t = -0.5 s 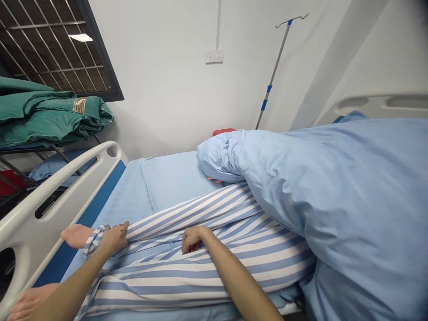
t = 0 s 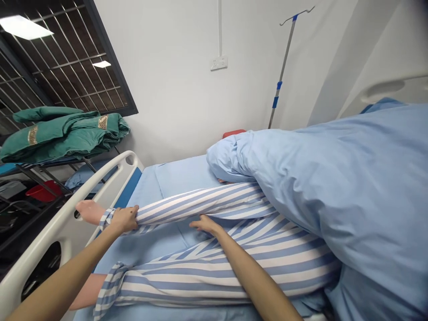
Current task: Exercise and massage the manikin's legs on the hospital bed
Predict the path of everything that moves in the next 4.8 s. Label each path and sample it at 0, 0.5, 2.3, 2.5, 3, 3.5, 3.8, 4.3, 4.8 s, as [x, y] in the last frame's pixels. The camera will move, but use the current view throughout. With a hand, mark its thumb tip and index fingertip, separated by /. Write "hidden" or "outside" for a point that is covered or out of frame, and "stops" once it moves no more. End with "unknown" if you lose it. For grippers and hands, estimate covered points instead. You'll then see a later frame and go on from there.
manikin leg in striped pajamas: [197, 202] [208, 177] [208, 180] [216, 168] [211, 176] [199, 207] [200, 204] [213, 173] [215, 167]
left hand: [135, 223]/[138, 214] [166, 221]/[165, 213] [156, 220]/[154, 211] [185, 221]/[180, 212] [155, 221]/[155, 211] [128, 230]/[136, 217] [129, 229]/[136, 215] [168, 226]/[166, 215] [177, 219]/[174, 208]
right hand: [190, 224]/[191, 218] [205, 205]/[209, 190] [212, 205]/[214, 197] [219, 203]/[225, 187] [215, 205]/[218, 190] [205, 225]/[205, 221] [205, 221]/[205, 217] [216, 205]/[218, 191] [214, 209]/[215, 192]

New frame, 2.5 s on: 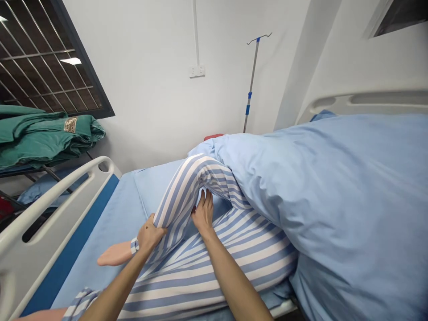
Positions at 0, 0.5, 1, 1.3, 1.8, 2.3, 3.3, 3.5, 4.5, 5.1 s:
manikin leg in striped pajamas: [196, 171] [190, 179] [179, 214] [180, 210] [193, 177] [194, 170] [181, 210] [181, 208] [172, 212] [166, 214]
left hand: [164, 228]/[160, 219] [131, 233]/[131, 222] [98, 247]/[108, 231] [99, 246]/[109, 228] [146, 236]/[144, 224] [157, 227]/[153, 216] [100, 253]/[105, 233] [101, 248]/[107, 228] [112, 238]/[119, 226] [119, 240]/[127, 228]
right hand: [199, 206]/[204, 190] [196, 208]/[198, 193] [186, 231]/[186, 226] [186, 226]/[186, 222] [196, 208]/[198, 195] [195, 213]/[195, 196] [184, 223]/[183, 218] [185, 225]/[182, 219] [187, 234]/[185, 221] [188, 234]/[187, 231]

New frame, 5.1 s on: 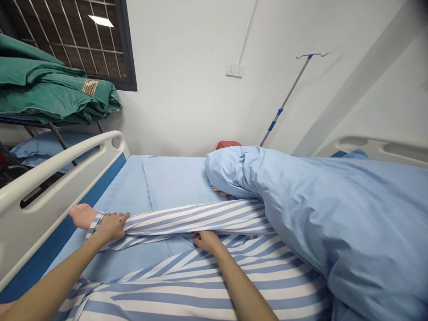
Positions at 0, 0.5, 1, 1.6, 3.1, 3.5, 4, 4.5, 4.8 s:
manikin leg in striped pajamas: [197, 296] [197, 296] [197, 296] [190, 301] [232, 261] [233, 265] [203, 296] [198, 307] [205, 297]
manikin leg in striped pajamas: [192, 218] [186, 230] outside stops
left hand: [121, 228]/[130, 216] [121, 241]/[129, 219] outside/[112, 290] outside/[104, 292] [144, 315]/[148, 291] [131, 320]/[142, 290] outside/[98, 293] outside/[94, 313] outside/[106, 302]
right hand: [198, 240]/[195, 237] [198, 246]/[194, 241] [209, 289]/[203, 273] unknown

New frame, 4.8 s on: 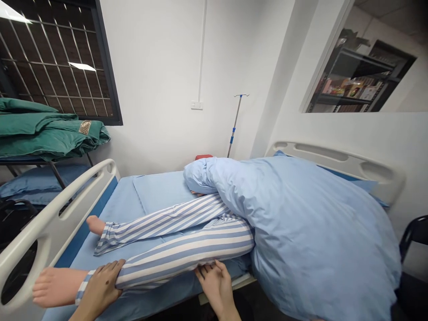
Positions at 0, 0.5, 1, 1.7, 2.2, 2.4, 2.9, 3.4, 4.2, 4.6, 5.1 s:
manikin leg in striped pajamas: [187, 251] [210, 221] [208, 223] [182, 257] [183, 262] [186, 253] [205, 216] [204, 221] [185, 251] [184, 257] [181, 262]
left hand: [113, 286]/[126, 262] [165, 264]/[167, 253] [162, 262]/[164, 253] [106, 281]/[121, 259] [104, 298]/[122, 271] [113, 289]/[126, 264] [159, 262]/[160, 247] [162, 263]/[162, 253] [101, 278]/[117, 258] [101, 287]/[117, 266] [105, 288]/[117, 269]
right hand: [215, 260]/[212, 259] [236, 233]/[228, 231] [232, 235]/[226, 233] [202, 266]/[204, 266] [204, 271]/[206, 271] [210, 265]/[211, 265] [228, 231]/[225, 229] [226, 234]/[223, 232] [199, 259]/[199, 259] [196, 266]/[197, 266] [192, 285]/[193, 276]

